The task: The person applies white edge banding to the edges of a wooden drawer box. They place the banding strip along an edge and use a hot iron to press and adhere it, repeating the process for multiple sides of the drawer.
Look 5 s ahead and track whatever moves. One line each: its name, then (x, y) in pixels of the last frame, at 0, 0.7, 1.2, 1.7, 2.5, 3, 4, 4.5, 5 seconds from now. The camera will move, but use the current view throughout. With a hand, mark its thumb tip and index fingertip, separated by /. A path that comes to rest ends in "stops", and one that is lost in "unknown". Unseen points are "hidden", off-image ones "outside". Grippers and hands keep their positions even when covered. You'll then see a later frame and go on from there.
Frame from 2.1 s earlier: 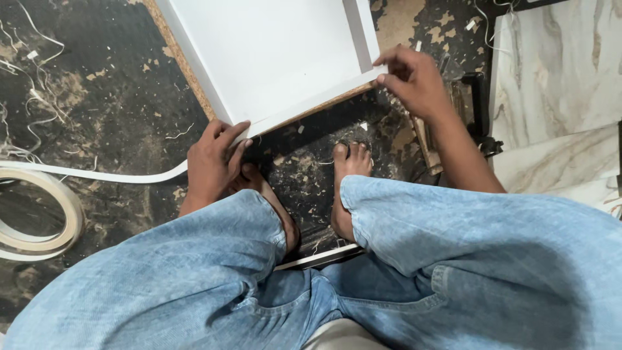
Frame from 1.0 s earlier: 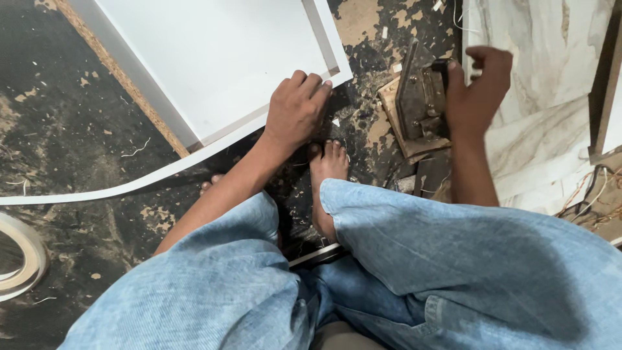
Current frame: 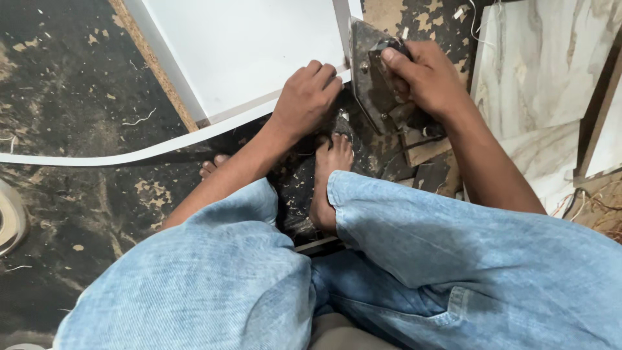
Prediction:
metal iron with black handle: (381, 80) (351, 80) (349, 79) (318, 89) (224, 124) (208, 130) (210, 127) stops
coiled white edge banding strip: (117, 159) (110, 162) (103, 164) (94, 167) (36, 176) (28, 176) (13, 178) outside outside
left hand: (333, 93)/(338, 81) (306, 103)/(307, 90) (304, 103)/(305, 91) (267, 114)/(267, 102) (198, 138)/(196, 127) (195, 138)/(193, 129) (191, 130)/(187, 132) (184, 151)/(180, 153) (186, 154)/(192, 126)
right hand: (385, 52)/(396, 79) (348, 49)/(362, 79) (347, 53)/(361, 82) (307, 65)/(328, 94) (207, 98)/(233, 121) (189, 108)/(218, 126) (194, 107)/(222, 124) stops

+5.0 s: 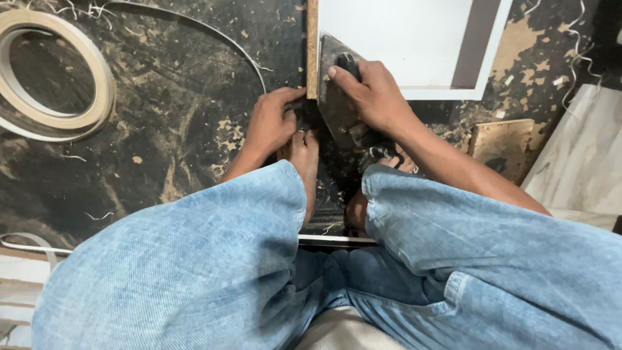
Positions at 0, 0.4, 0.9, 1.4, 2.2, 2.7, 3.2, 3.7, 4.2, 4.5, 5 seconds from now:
metal iron with black handle: (344, 92) (346, 92) (385, 97) (413, 97) (386, 98) (341, 90) stops
left hand: (287, 111)/(303, 90) (285, 117)/(305, 92) (317, 108)/(317, 86) (319, 106)/(317, 92) (315, 105)/(314, 92) (304, 102)/(302, 71) (292, 101)/(301, 71) stops
right hand: (334, 72)/(348, 96) (333, 71)/(353, 98) (377, 62)/(383, 85) (414, 66)/(415, 92) (377, 73)/(386, 104) (330, 69)/(343, 102) (322, 68)/(336, 101) (322, 68)/(337, 99) (322, 69)/(335, 100) (321, 69)/(333, 101) (324, 72)/(340, 101)

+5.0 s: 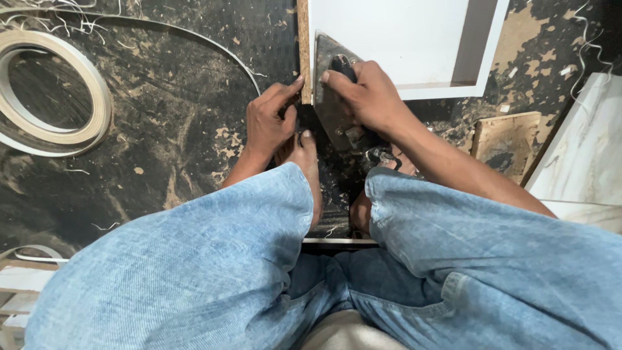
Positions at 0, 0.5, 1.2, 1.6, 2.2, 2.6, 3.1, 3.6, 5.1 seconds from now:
metal iron with black handle: (342, 92) (357, 95) (463, 99) (462, 98) (466, 98) (480, 99) (402, 99) (347, 99) (512, 153)
left hand: (290, 103)/(302, 76) (304, 111)/(306, 86) (361, 115)/(359, 80) (382, 106)/(373, 80) (385, 106)/(377, 79) (361, 108)/(365, 66) (293, 76)/(287, 53) (275, 64)/(270, 49) (408, 103)/(404, 92)
right hand: (325, 75)/(342, 104) (343, 75)/(354, 102) (479, 69)/(480, 99) (477, 69)/(477, 98) (480, 69)/(483, 99) (498, 66)/(499, 97) (395, 81)/(408, 106) (335, 79)/(354, 104) (410, 105)/(417, 61)

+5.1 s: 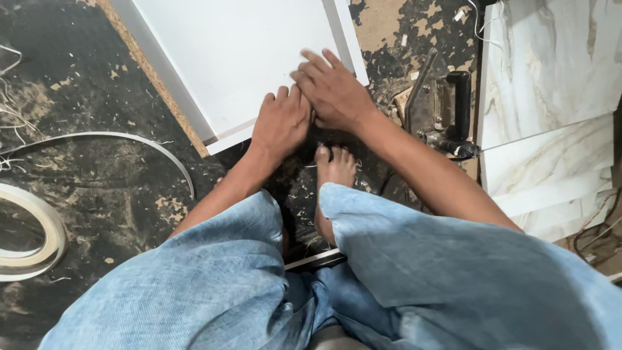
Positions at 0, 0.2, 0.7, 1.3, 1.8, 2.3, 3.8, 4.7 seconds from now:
white wooden drawer box: (243, 60) (243, 60) (243, 60) (227, 65) (250, 51) stops
coiled white edge banding strip: (107, 134) (107, 134) (107, 134) (107, 134) (58, 173) (107, 173) (131, 154) (133, 150)
left hand: (310, 109)/(301, 101) (305, 118)/(294, 90) (254, 146)/(245, 108) (252, 161)/(244, 123) (157, 162)/(147, 159) (252, 141)/(252, 121) (274, 128)/(272, 104) (336, 93)/(328, 95)
right hand: (315, 109)/(296, 70) (313, 102)/(301, 63) (269, 115)/(242, 79) (344, 37)/outside (284, 126)/(273, 102) (331, 99)/(328, 95) (358, 87)/(361, 77) (467, 75)/(469, 79)

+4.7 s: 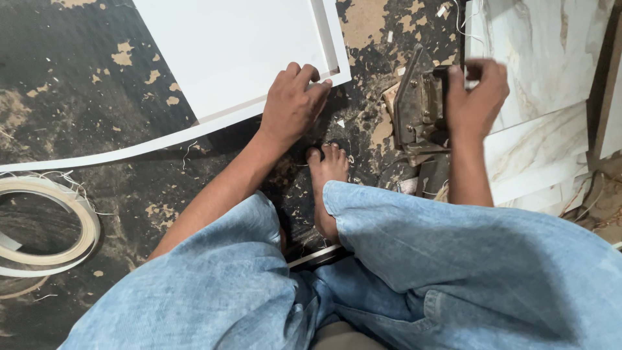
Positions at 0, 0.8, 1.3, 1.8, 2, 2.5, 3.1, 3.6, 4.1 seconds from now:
metal iron with black handle: (426, 105) (371, 82) (356, 79) (353, 77) (341, 80) (294, 94) (229, 115) (207, 121) (202, 122)
coiled white edge banding strip: (121, 154) (113, 154) (100, 162) (99, 164) (83, 166) (54, 176) outside (1, 184) outside
left hand: (329, 88)/(320, 90) (314, 98)/(321, 82) (303, 97)/(309, 88) (303, 97)/(306, 86) (291, 102)/(292, 88) (247, 117)/(247, 104) (202, 127)/(201, 121) (206, 117)/(207, 105) (205, 114)/(206, 105)
right hand: (453, 66)/(455, 71) (374, 47)/(382, 76) (356, 46)/(366, 74) (354, 42)/(366, 72) (338, 46)/(352, 77) (282, 64)/(296, 91) (210, 87)/(236, 114) (185, 95)/(212, 119) (177, 95)/(205, 121)

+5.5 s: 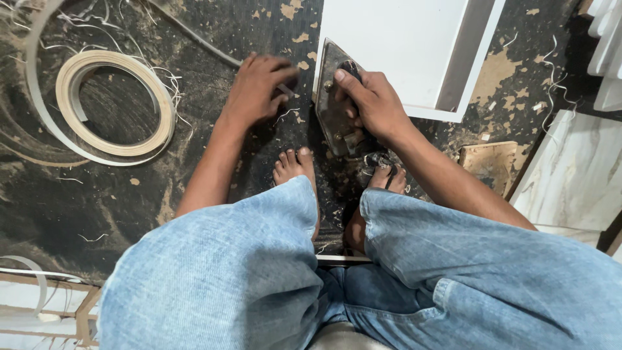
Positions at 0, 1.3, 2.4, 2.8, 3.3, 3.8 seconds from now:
metal iron with black handle: (342, 99) (400, 111) (344, 100) stops
coiled white edge banding strip: (190, 35) (165, 9) stops
left hand: (287, 99)/(298, 70) (319, 110)/(318, 94) (300, 109)/(311, 92) (288, 112)/(310, 96) (309, 104)/(312, 90) (309, 104)/(313, 89)
right hand: (341, 72)/(343, 103) (409, 80)/(402, 107) (337, 72)/(339, 104) stops

